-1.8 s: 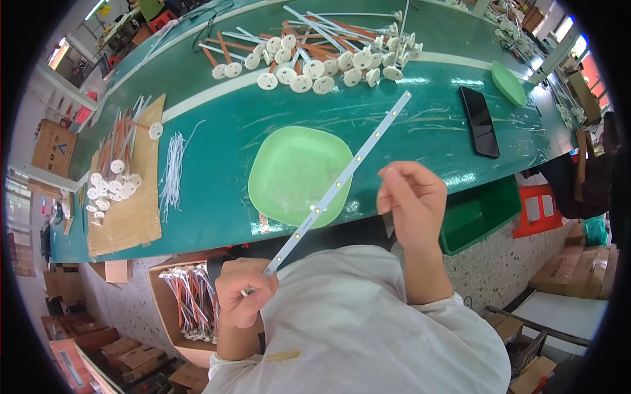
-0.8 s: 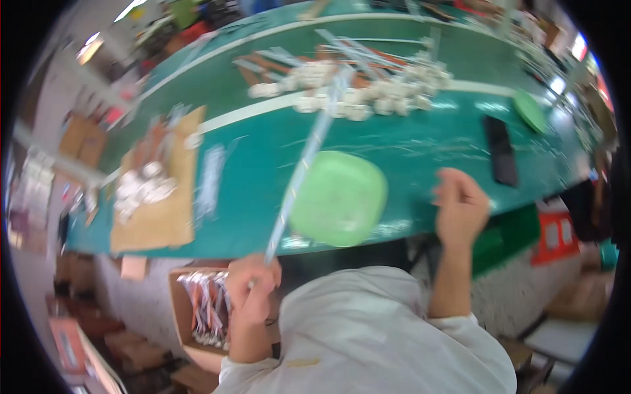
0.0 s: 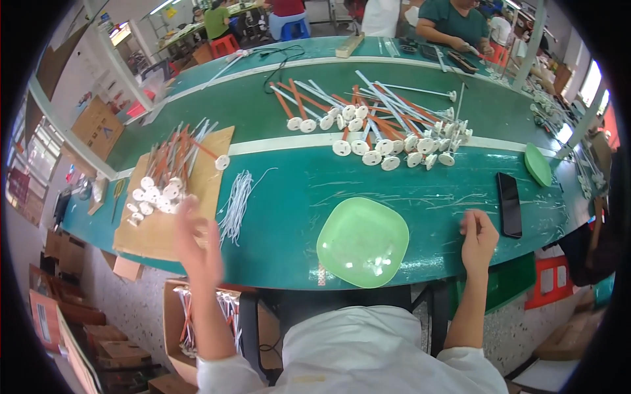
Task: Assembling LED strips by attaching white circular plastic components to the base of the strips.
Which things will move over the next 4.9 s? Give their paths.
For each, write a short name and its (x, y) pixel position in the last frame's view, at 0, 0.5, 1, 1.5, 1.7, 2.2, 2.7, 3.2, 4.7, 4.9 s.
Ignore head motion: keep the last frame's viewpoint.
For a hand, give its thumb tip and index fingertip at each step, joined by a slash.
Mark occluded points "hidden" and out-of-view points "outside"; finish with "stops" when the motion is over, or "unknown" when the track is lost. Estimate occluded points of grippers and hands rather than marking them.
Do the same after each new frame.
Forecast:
LED strip with white round base: (299, 102) (299, 102) (281, 74) (315, 211) (315, 232) (333, 233) (293, 231) (278, 232) (260, 269) (284, 278)
left hand: (214, 223)/(191, 199) (270, 243)/(261, 224) (269, 245)/(267, 244) (349, 294)/(357, 263) (348, 311)/(357, 279) (342, 316)/(360, 288) (312, 314)/(329, 285) (301, 310)/(316, 279) (327, 303)/(316, 264) (336, 317)/(326, 274)
right hand: (469, 214)/(469, 216) (335, 128)/(325, 122) (318, 136)/(313, 127) (365, 297)/(369, 283) (362, 307)/(371, 293) (368, 308)/(372, 297) (372, 273)/(369, 260) (374, 249)/(371, 244) (359, 284)/(362, 279) (359, 301)/(359, 294)

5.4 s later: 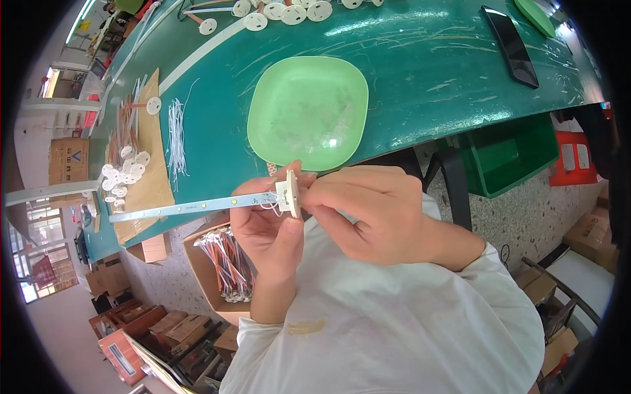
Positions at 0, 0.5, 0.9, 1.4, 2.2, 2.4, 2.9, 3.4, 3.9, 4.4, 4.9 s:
LED strip with white round base: (205, 205) (206, 193) (215, 206) (113, 142) (128, 127) stops
LED strip with white round base: (195, 18) (195, 18) (195, 18) (195, 18) (195, 18) (187, 22) (205, 66) (251, 98) (232, 107) (176, 195) (165, 207)
left hand: (299, 223)/(270, 175) (290, 236)/(272, 183) (295, 227)/(268, 182) (183, 160)/(179, 140) (192, 47)/(184, 33) (215, 30)/(216, 22) (206, 121)/(193, 97) (308, 189)/(297, 163) (304, 211)/(290, 191) (290, 262)/(284, 201) (261, 219)/(246, 178)
right hand: (318, 202)/(315, 196) (313, 219)/(305, 209) (315, 204)/(312, 202) (372, 128)/(370, 123) (419, 82)/(421, 76) (412, 86)/(414, 86) (399, 90)/(401, 88) (314, 182)/(313, 170) (315, 202)/(301, 196) (308, 227)/(290, 225) (284, 133)/(279, 125)

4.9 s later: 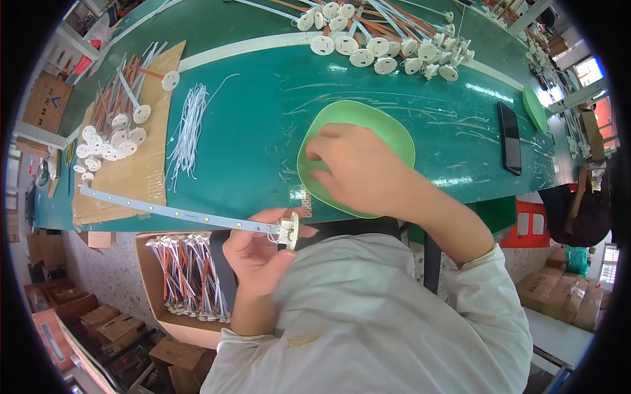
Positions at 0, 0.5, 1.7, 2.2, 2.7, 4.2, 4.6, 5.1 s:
LED strip with white round base: (182, 214) (188, 228) (318, 230) (301, 240) (140, 163) (115, 83) stops
LED strip with white round base: (270, 10) (270, 10) (270, 10) (270, 10) (270, 10) outside (356, 152) (354, 160)
left hand: (297, 251)/(278, 202) (295, 263)/(277, 206) (312, 292)/(312, 210) (347, 272)/(323, 214) (269, 218)/(252, 172) (271, 32)/(284, 22) (345, 242)/(353, 213) (342, 249)/(346, 225)
right hand: (325, 168)/(322, 159) (350, 167)/(349, 162) (369, 242)/(379, 238) (361, 247)/(371, 244) (383, 238)/(390, 221) (447, 165)/(452, 163) (363, 247)/(383, 235) (370, 248)/(381, 239)

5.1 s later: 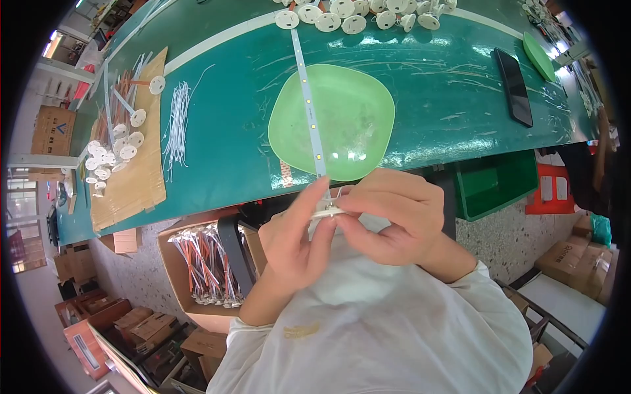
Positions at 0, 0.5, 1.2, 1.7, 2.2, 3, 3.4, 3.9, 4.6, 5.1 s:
LED strip with white round base: (312, 118) (304, 117) (285, 116) (286, 122) (293, 129) (222, 132) (222, 135) (244, 143) (252, 210) (253, 216)
left hand: (328, 217)/(326, 190) (335, 226)/(326, 222) (330, 224)/(325, 227) (334, 223)/(317, 206) (334, 224)/(314, 212) (289, 214)/(282, 196) (293, 210)/(276, 183) (293, 211)/(288, 159) (324, 230)/(298, 183) (325, 240)/(301, 196)
right hand: (347, 212)/(352, 199) (345, 230)/(352, 214) (347, 229)/(347, 218) (342, 216)/(346, 200) (341, 219)/(341, 208) (319, 129)/(320, 123) (338, 121)/(333, 114) (329, 203)/(327, 194) (343, 209)/(348, 204) (347, 216)/(350, 209)

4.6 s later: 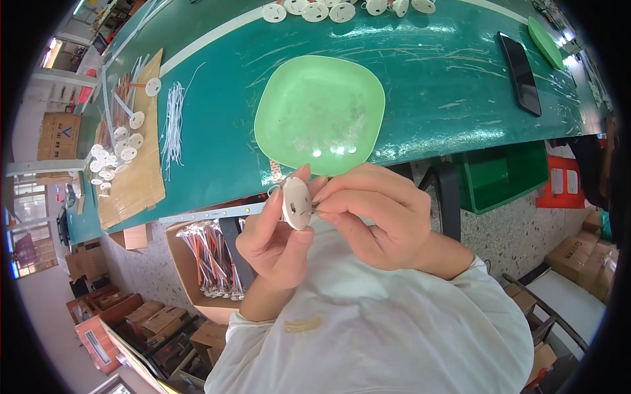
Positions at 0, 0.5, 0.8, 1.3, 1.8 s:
left hand: (310, 228)/(278, 182) (312, 238)/(282, 194) (321, 238)/(292, 193) (317, 242)/(300, 204) (319, 230)/(304, 193)
right hand: (328, 208)/(330, 203) (331, 215)/(331, 209) (333, 222)/(330, 217) (335, 233)/(330, 226) (341, 223)/(334, 213)

